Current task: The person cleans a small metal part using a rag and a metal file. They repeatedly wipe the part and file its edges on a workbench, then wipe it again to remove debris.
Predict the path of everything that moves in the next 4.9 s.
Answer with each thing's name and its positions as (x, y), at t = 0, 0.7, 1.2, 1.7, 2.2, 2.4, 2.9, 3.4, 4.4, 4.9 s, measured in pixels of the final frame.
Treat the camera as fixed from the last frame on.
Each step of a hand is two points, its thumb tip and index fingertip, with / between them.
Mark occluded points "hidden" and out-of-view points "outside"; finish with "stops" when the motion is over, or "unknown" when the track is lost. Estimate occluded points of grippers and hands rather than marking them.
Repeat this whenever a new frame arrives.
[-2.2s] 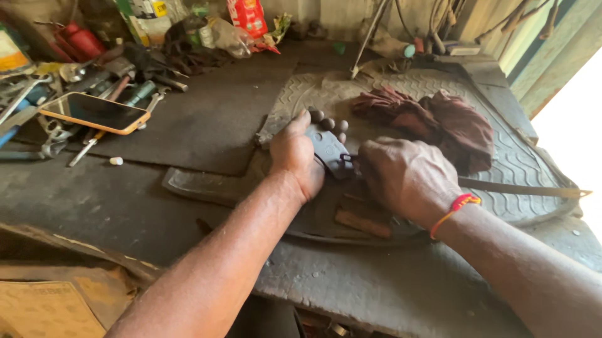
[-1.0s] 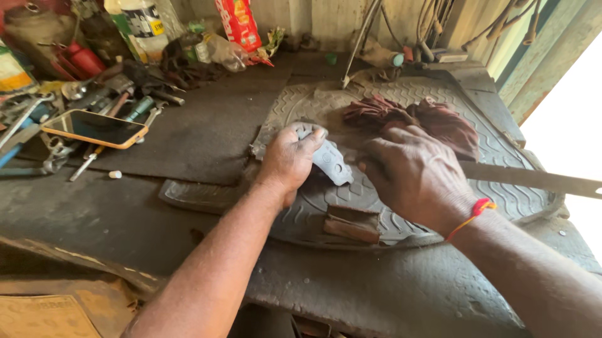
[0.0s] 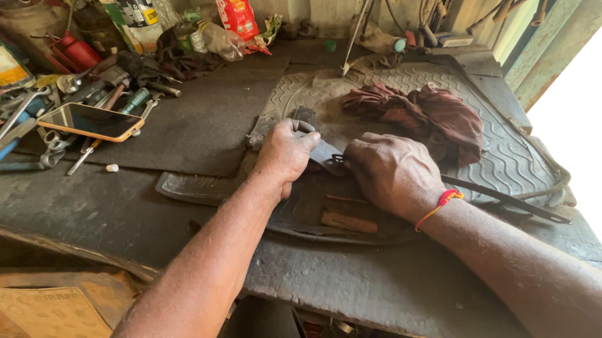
grey metal brake pad: (324, 155) (327, 156) (325, 154) (327, 154) (341, 152) (348, 155) (374, 137) (353, 151) (344, 162) (344, 163)
long flat metal file blade: (451, 182) (462, 175) (466, 174) (478, 175) (522, 186) (528, 180) (526, 185) (521, 178) (487, 176) (489, 177)
left hand: (319, 134)/(313, 136) (318, 134)/(313, 136) (320, 134)/(315, 134) (322, 131)/(315, 125) (341, 147)/(310, 104) (355, 154)/(341, 112) (389, 171)/(361, 77) (366, 164)/(361, 133) (349, 174)/(357, 159) (348, 175)/(359, 158)
right hand: (352, 165)/(353, 160) (359, 171)/(356, 159) (354, 164)/(355, 160) (357, 168)/(360, 166) (390, 142)/(394, 136) (395, 135)/(395, 119) (395, 136)/(394, 118) (408, 130)/(401, 117) (370, 170)/(375, 169) (374, 172)/(377, 171)

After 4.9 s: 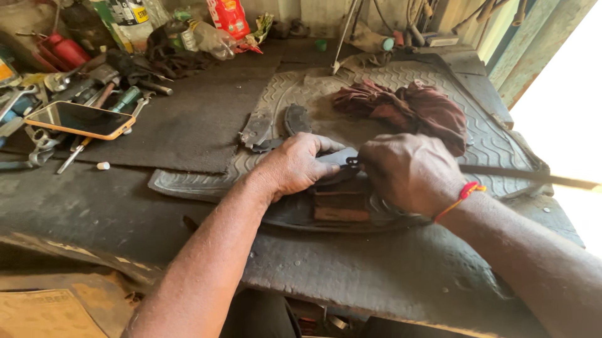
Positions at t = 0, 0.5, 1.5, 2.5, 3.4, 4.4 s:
grey metal brake pad: (337, 159) (336, 158) (333, 157) (334, 160) (336, 153) (330, 140)
long flat metal file blade: (475, 170) (480, 165) (476, 154) (481, 169) (505, 205) (499, 183)
left hand: (341, 170)/(351, 154) (340, 173)/(350, 156) (341, 170)/(348, 159) (343, 170)/(349, 156) (335, 180)/(341, 137) (328, 164)/(329, 129)
right hand: (366, 166)/(369, 166) (369, 164)/(372, 160) (369, 167)/(372, 165) (365, 169)/(370, 169) (370, 162)/(365, 146) (376, 133)/(381, 121)

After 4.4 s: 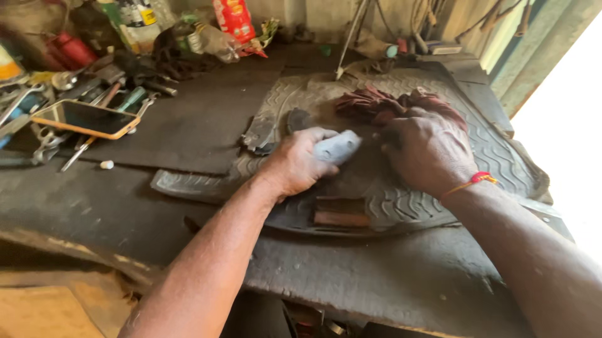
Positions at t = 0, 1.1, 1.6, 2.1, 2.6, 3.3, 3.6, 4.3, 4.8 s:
grey metal brake pad: (336, 148) (315, 183) (313, 183) (318, 175) (321, 179) (314, 175) (311, 176) (325, 178) (319, 178)
long flat metal file blade: (503, 194) (498, 208) stops
folded brown sandpaper: (341, 212) (339, 177) (335, 179) (348, 166) (348, 165) (332, 169) (331, 169) (347, 157) (333, 166)
left hand: (333, 172)/(335, 138) (329, 196)/(313, 175) (321, 198)/(310, 178) (318, 196)/(310, 180) (316, 196)/(307, 179) (316, 197)/(296, 149) (314, 194)/(298, 145) (325, 198)/(306, 174) (312, 192)/(303, 154)
right hand: (382, 143)/(386, 131) (353, 193)/(331, 181) (355, 197)/(328, 166) (361, 198)/(335, 173) (356, 195)/(335, 171) (355, 196)/(323, 170) (360, 196)/(323, 175) (357, 191)/(331, 168) (357, 194)/(331, 177)

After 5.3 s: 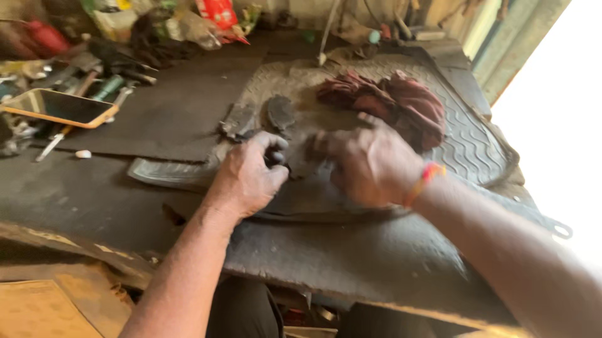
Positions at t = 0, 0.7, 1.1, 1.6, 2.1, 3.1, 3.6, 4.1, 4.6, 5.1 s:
grey metal brake pad: (298, 162) (303, 163) (296, 160) (297, 163) (291, 164) (290, 167) (288, 166) (285, 169) (290, 166) (291, 166)
folded brown sandpaper: (321, 148) (323, 145) (317, 150) (308, 152) (303, 154) (306, 150) (301, 152) (299, 160) (304, 150) (305, 146)
left hand: (281, 168)/(280, 146) (295, 176)/(287, 149) (296, 180)/(288, 146) (298, 181)/(288, 145) (299, 182)/(288, 148) (299, 180)/(284, 159) stops
right hand: (341, 174)/(317, 151) (335, 174)/(314, 155) (335, 170)/(307, 151) (331, 170)/(305, 152) (325, 174)/(290, 156) (328, 170)/(298, 149) (326, 167)/(293, 152) (325, 186)/(291, 163) (328, 178)/(299, 156) (330, 173)/(301, 153)

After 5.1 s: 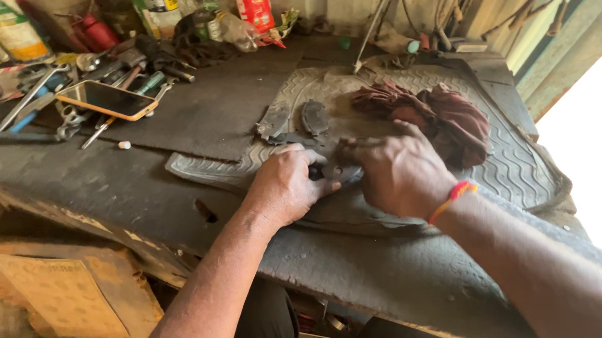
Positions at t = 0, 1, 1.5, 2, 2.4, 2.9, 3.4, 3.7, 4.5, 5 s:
grey metal brake pad: (329, 173) (325, 172) (350, 168) stops
thin black brake pad shim: (293, 140) (293, 140) (293, 140) (293, 140) (293, 140) (311, 144) (342, 144) (378, 143) (371, 152) (373, 155)
left hand: (335, 189)/(323, 169) (332, 188)/(322, 170) (291, 132)/(287, 127) (297, 150)/(299, 138) (301, 127)/(300, 127) (303, 152)/(299, 141) (349, 141)/(346, 138) (382, 141)/(376, 134) (360, 148)/(369, 148) (352, 150)/(360, 141)
right hand: (370, 184)/(341, 161) (368, 173)/(351, 160) (415, 112)/(429, 103) (432, 114)/(434, 104) (423, 114)/(424, 100) (416, 128)/(410, 115) (395, 132)/(394, 104) (397, 129)/(393, 109) (395, 134)/(389, 120) (403, 151)/(398, 138)

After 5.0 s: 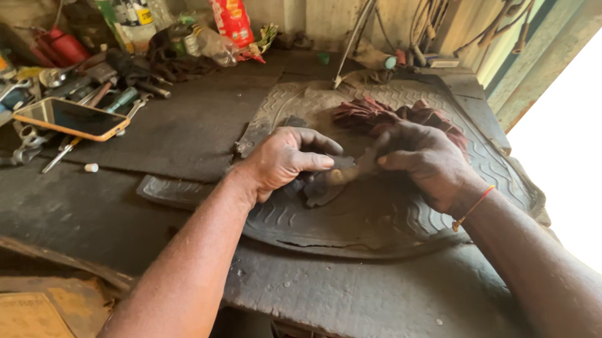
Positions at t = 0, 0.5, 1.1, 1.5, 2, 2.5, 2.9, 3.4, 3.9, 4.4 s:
grey metal brake pad: (325, 189) (325, 189) (325, 189) (336, 176) (325, 184) (317, 189) (317, 189) (316, 190) (320, 183) (323, 182)
thin black brake pad shim: (352, 169) (350, 168) (343, 167) (334, 170) (324, 178) (317, 181) (316, 181) (316, 183) (320, 177) (322, 176)
crumpled maroon rag: (404, 115) (404, 115) (404, 115) (416, 120) (422, 133) stops
left hand: (330, 163)/(339, 154) (331, 166)/(337, 155) (347, 160)/(325, 148) (336, 200)/(330, 166) (302, 199)/(317, 160) (303, 197)/(310, 168) (300, 194)/(309, 167) (301, 193)/(304, 168) (316, 193)/(304, 167) (314, 193)/(303, 168)
right hand: (382, 164)/(377, 150) (378, 162)/(373, 141) (413, 133)/(409, 118) (415, 137)/(412, 124) (357, 195)/(340, 170) (346, 197)/(333, 181) (342, 196)/(335, 177) (337, 197)/(332, 186) (332, 195)/(332, 183) (330, 194)/(342, 165)

